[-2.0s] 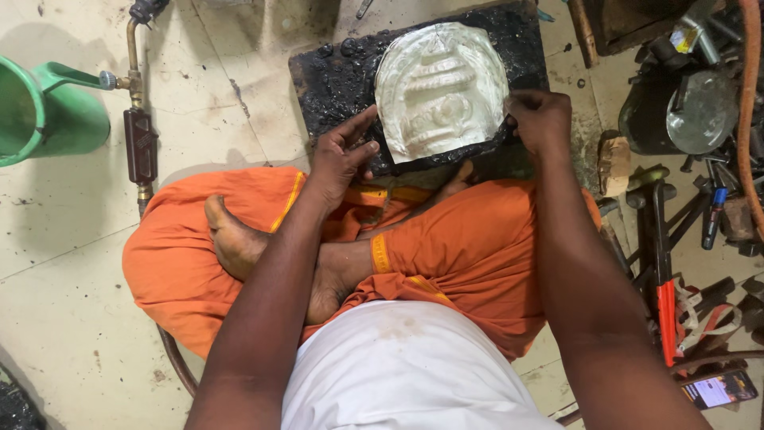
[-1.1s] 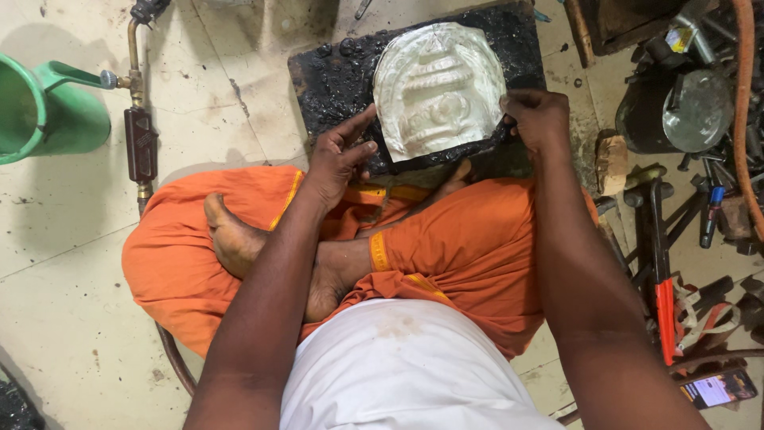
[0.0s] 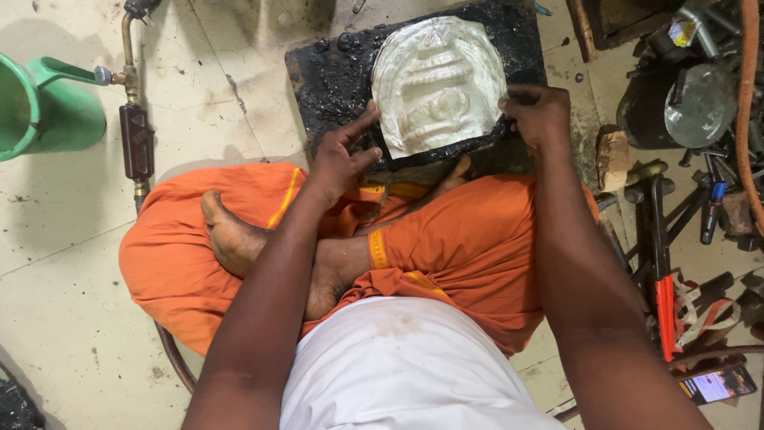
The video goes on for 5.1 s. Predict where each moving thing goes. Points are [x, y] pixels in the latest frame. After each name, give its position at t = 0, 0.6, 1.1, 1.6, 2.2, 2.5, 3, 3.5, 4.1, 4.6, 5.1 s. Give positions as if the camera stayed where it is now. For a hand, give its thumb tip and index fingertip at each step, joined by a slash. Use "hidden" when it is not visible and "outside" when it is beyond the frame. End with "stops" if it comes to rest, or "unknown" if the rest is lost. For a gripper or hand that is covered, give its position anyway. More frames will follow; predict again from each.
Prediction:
embossed silver metal sheet: [437, 86] [435, 87] [444, 92] [439, 89] [444, 90] [442, 89] [445, 94] [446, 109] stops
left hand: [379, 155]/[380, 108] [378, 168]/[382, 122] [385, 171]/[390, 128] [380, 168]/[384, 126] [386, 169]/[386, 121] [384, 170]/[386, 122] [383, 171]/[389, 126] [376, 185]/[389, 142] [381, 178]/[397, 134] [382, 183]/[393, 135] [374, 203]/[385, 168]
right hand: [499, 100]/[507, 87] [499, 102]/[507, 91] [506, 106]/[513, 94] [503, 101]/[509, 95] [508, 103]/[512, 98] [507, 103]/[511, 96] [509, 105]/[514, 98] [519, 96]/[520, 117] [511, 104]/[510, 109] [514, 106]/[512, 109] [516, 120]/[514, 120]

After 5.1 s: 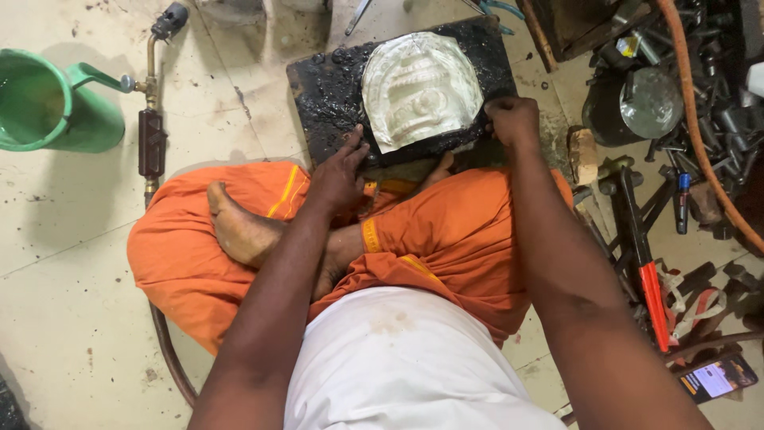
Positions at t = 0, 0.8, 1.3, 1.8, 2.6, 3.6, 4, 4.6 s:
embossed silver metal sheet: [421, 91] [398, 96] [464, 69] [445, 66] [443, 67] [424, 75] [406, 91] [409, 90]
left hand: [358, 180]/[368, 147] [308, 242]/[307, 210] [315, 240]/[317, 216] [320, 234]/[321, 212] [320, 234]/[321, 209] [322, 231]/[321, 203] stops
right hand: [485, 100]/[484, 103] [403, 147]/[389, 114] [497, 98]/[494, 68] [481, 94]/[468, 72] [478, 91]/[468, 69] [462, 97]/[443, 72] [429, 135]/[402, 100] [437, 126]/[411, 111]

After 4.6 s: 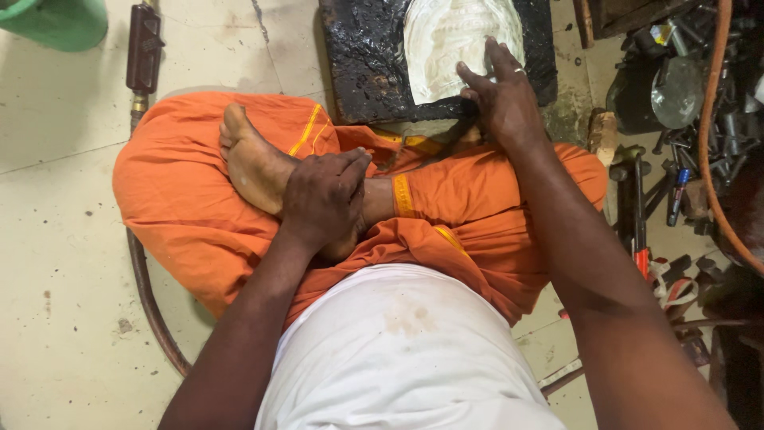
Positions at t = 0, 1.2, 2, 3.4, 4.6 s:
left hand: [360, 185]/[367, 156] [456, 364]/[506, 317] [187, 150]/[167, 123] [189, 128]/[174, 129] [184, 132]/[169, 132]
right hand: [484, 90]/[460, 69] [496, 73]/[497, 56] [488, 75]/[500, 50] [466, 65]/[530, 31] [529, 56]/[525, 54]

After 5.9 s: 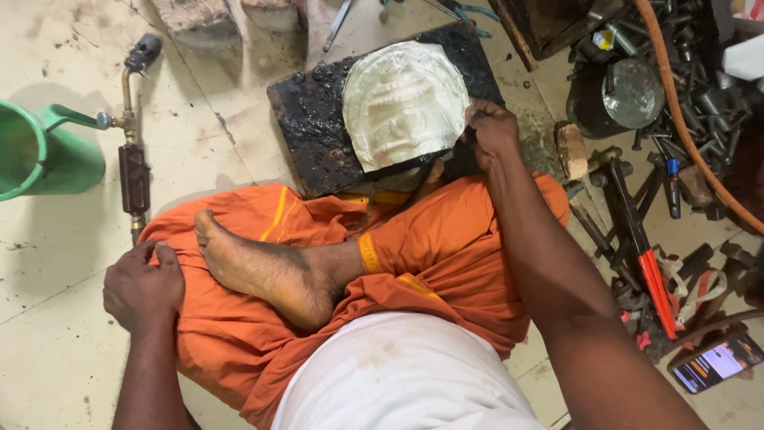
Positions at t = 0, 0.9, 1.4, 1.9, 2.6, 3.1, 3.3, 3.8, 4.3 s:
right hand: [467, 107]/[461, 100] [469, 104]/[471, 99] [470, 102]/[470, 99] [468, 99]/[469, 95] [479, 96]/[482, 89] [400, 121]/[424, 80] [393, 130]/[416, 84] [394, 132]/[414, 89] [396, 132]/[410, 94]

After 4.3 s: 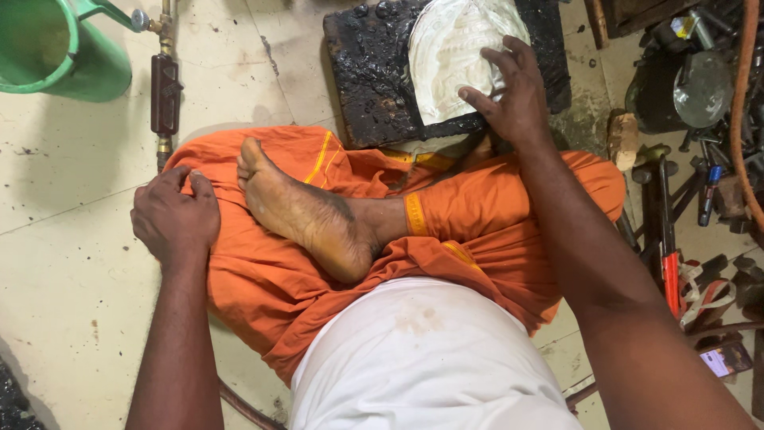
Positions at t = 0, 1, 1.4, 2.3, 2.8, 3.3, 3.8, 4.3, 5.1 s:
embossed silver metal sheet: [467, 57] [467, 57] [467, 59] [464, 61] [463, 61] [461, 60] [447, 48] [446, 114] [451, 130]
left hand: [196, 176]/[187, 173] [196, 175]/[187, 174] [196, 176]/[189, 175] [331, 181]/[304, 183] [331, 180]/[303, 185] [333, 176]/[315, 183] [334, 175]/[321, 165] [388, 126]/[390, 97] [389, 154]/[390, 138]
right hand: [463, 91]/[486, 52] [463, 92]/[486, 52] [493, 72]/[515, 52] [507, 73]/[540, 52] [490, 85]/[531, 62] [526, 61]/[537, 67] [523, 51]/[516, 51] [529, 109]/[533, 93] [535, 118]/[535, 98]

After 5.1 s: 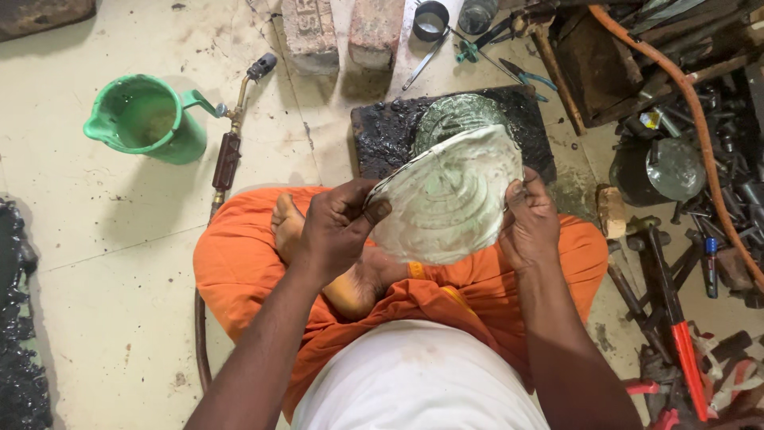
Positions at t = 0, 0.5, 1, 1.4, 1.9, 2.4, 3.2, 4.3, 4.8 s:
embossed silver metal sheet: [446, 195] [430, 205] [418, 249] [421, 278] [423, 290] [422, 291] [420, 280] [358, 38] hidden
left hand: [388, 206]/[390, 194] [380, 218]/[385, 202] [365, 243]/[372, 230] [407, 260]/[420, 234] [405, 269]/[422, 254] [402, 270]/[417, 252] [410, 268]/[415, 248] [254, 195]/[221, 167] [268, 192]/[243, 174]
right hand: [514, 185]/[513, 170] [489, 176]/[480, 162] [482, 207]/[476, 169] [467, 252]/[464, 238] [456, 272]/[448, 252] [451, 272]/[444, 253] [448, 262]/[435, 230] [400, 9]/[402, 3] unknown

